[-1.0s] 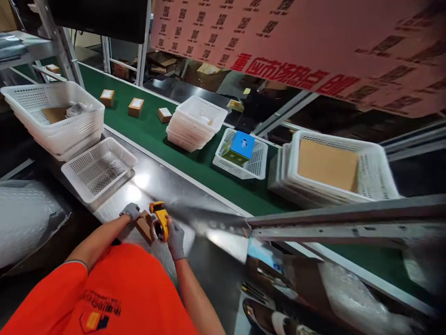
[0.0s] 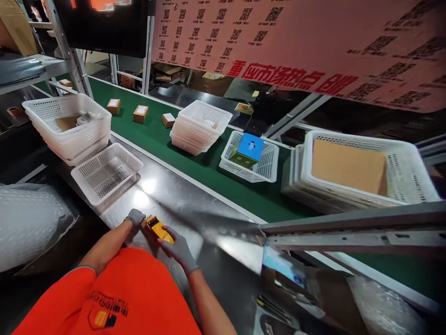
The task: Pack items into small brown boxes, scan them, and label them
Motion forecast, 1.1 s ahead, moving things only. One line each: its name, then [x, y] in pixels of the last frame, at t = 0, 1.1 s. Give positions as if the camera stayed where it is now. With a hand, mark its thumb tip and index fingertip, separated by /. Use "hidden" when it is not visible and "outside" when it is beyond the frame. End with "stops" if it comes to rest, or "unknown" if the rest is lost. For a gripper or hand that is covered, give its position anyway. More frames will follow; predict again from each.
yellow tape dispenser: [158, 230] [162, 240]
small brown cardboard box: [151, 236] [154, 246]
left hand: [148, 215]/[145, 218] [141, 241]/[158, 220]
right hand: [158, 239]/[159, 229] [163, 250]/[162, 238]

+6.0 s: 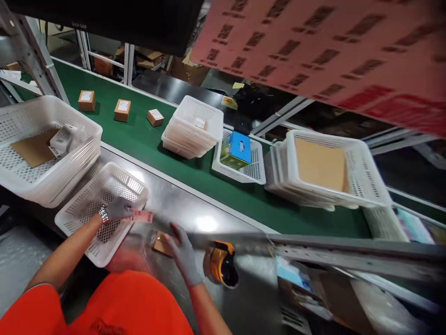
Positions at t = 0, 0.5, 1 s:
small brown cardboard box: [162, 244] [159, 235] [159, 235]
white shipping label: hidden [180, 257] [200, 301]
right hand: [166, 234]/[169, 224] [187, 275]/[178, 271] outside/[207, 333]

